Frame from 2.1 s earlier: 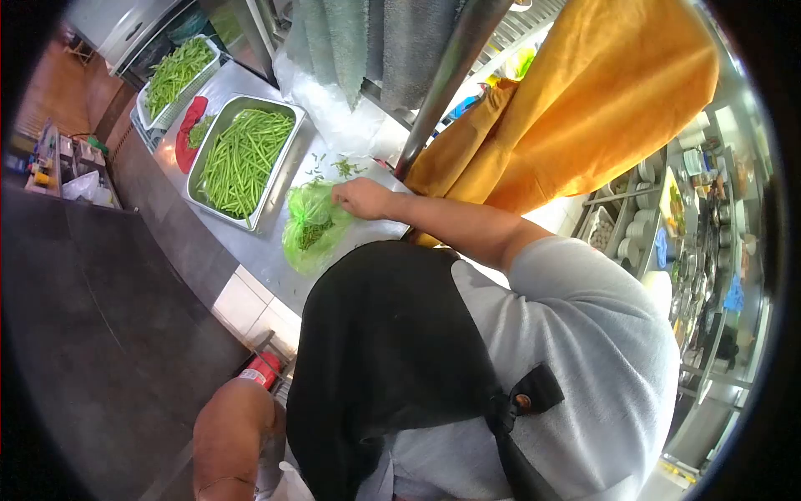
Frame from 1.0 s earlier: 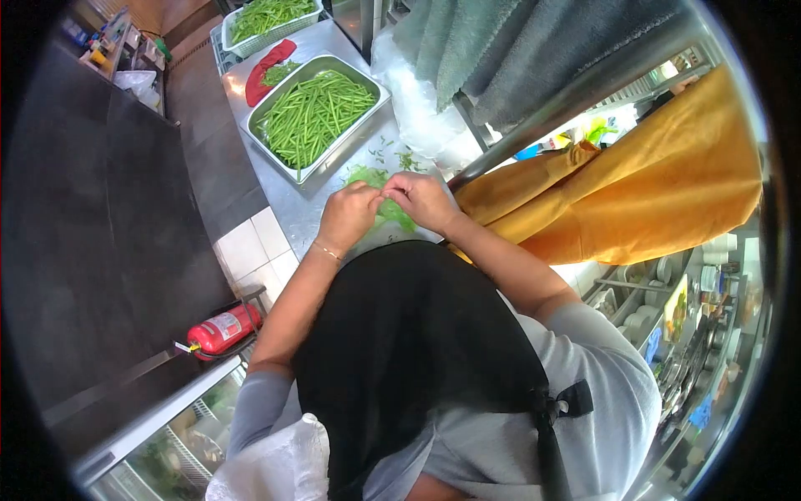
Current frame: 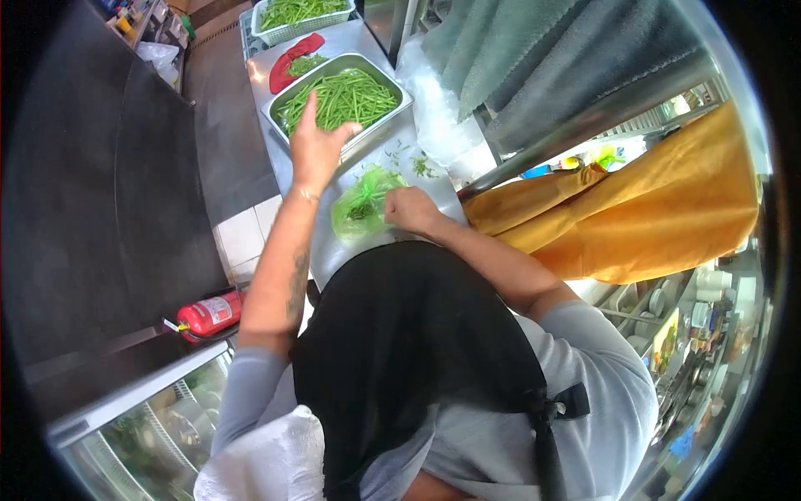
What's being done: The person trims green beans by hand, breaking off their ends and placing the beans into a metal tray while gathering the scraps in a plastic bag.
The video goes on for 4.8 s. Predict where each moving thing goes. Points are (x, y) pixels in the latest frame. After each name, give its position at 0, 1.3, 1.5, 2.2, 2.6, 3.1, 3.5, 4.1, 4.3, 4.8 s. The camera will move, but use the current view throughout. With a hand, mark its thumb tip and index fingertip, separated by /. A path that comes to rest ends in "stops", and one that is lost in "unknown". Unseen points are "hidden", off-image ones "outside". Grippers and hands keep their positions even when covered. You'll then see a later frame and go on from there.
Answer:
left hand: (353, 122)/(344, 116) (368, 207)/(362, 185) (374, 201)/(371, 189) (367, 190)/(367, 187) (338, 175)/(342, 175) (344, 163)/(345, 164) (347, 129)/(346, 120) (380, 220)/(379, 218) (379, 215)/(379, 213) (372, 213)/(373, 209)
right hand: (388, 213)/(391, 208) (375, 188)/(371, 169) (374, 192)/(370, 175) (374, 180)/(377, 183) (368, 187)/(368, 193) (377, 201)/(377, 197) (390, 205)/(391, 200) (404, 208)/(402, 205) (408, 205)/(404, 200) (404, 204)/(400, 196)

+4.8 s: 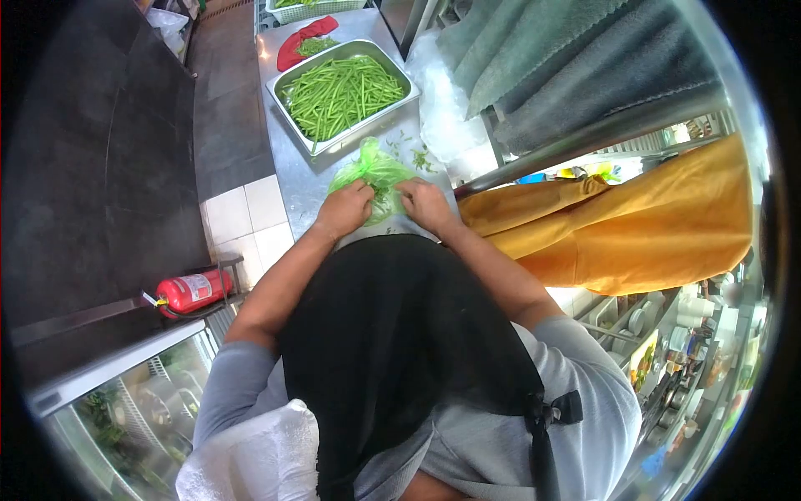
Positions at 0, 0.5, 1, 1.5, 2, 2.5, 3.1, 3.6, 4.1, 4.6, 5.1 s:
left hand: (368, 200)/(369, 196) (379, 201)/(378, 198) (361, 132)/(362, 128) (359, 173)/(367, 156) (356, 176)/(368, 151) (353, 172)/(366, 146) (360, 182)/(372, 148) (380, 186)/(380, 183) (369, 180)/(363, 183) (366, 173)/(375, 172) (360, 182)/(364, 167)
right hand: (401, 195)/(399, 186) (387, 198)/(389, 195) (389, 187)/(386, 187) (412, 171)/(411, 155) (394, 181)/(394, 169) (393, 181)/(394, 179) (416, 166)/(415, 158) (385, 180)/(384, 177) (386, 185)/(384, 175) (387, 165)/(383, 153) (391, 175)/(390, 168)

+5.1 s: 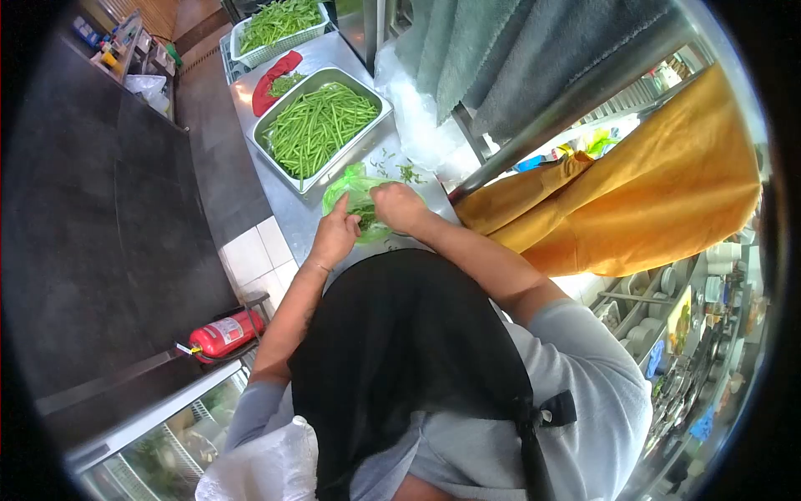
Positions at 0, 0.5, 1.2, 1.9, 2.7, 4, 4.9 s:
green bean: hidden (354, 212) (325, 200) (328, 193) hidden hidden hidden
left hand: (351, 215)/(353, 200) (353, 213)/(358, 208) (317, 189)/(319, 186) (330, 184)/(328, 181) (382, 235)/(382, 228) (375, 222)/(374, 218) (369, 197)/(368, 196)
right hand: (380, 200)/(378, 194) (364, 207)/(360, 195) (354, 216)/(354, 214) (353, 213)/(365, 211) (405, 234)/(409, 229) (394, 202)/(399, 199) (390, 207)/(391, 198)

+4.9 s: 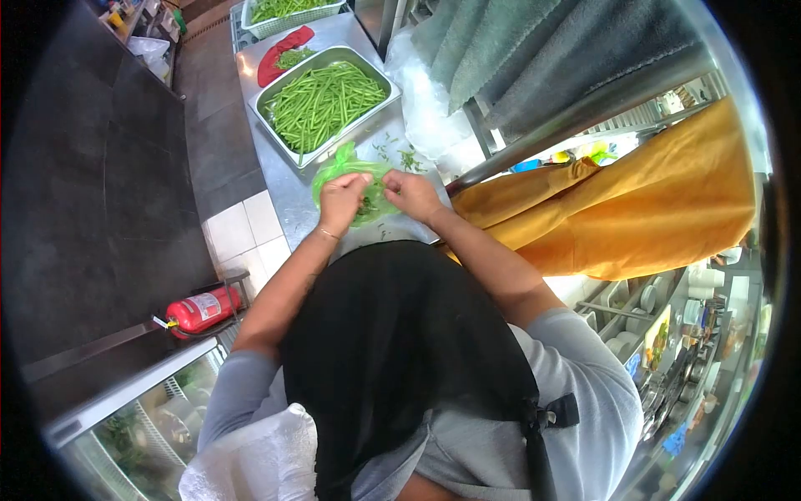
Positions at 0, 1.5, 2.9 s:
green plastic bag: (358, 188) (362, 191) (343, 214)
left hand: (370, 176)/(368, 176) (325, 150)/(316, 142) (291, 137)/(294, 146)
right hand: (389, 190)/(391, 180) (409, 188)/(418, 170) (379, 148)/(393, 129)

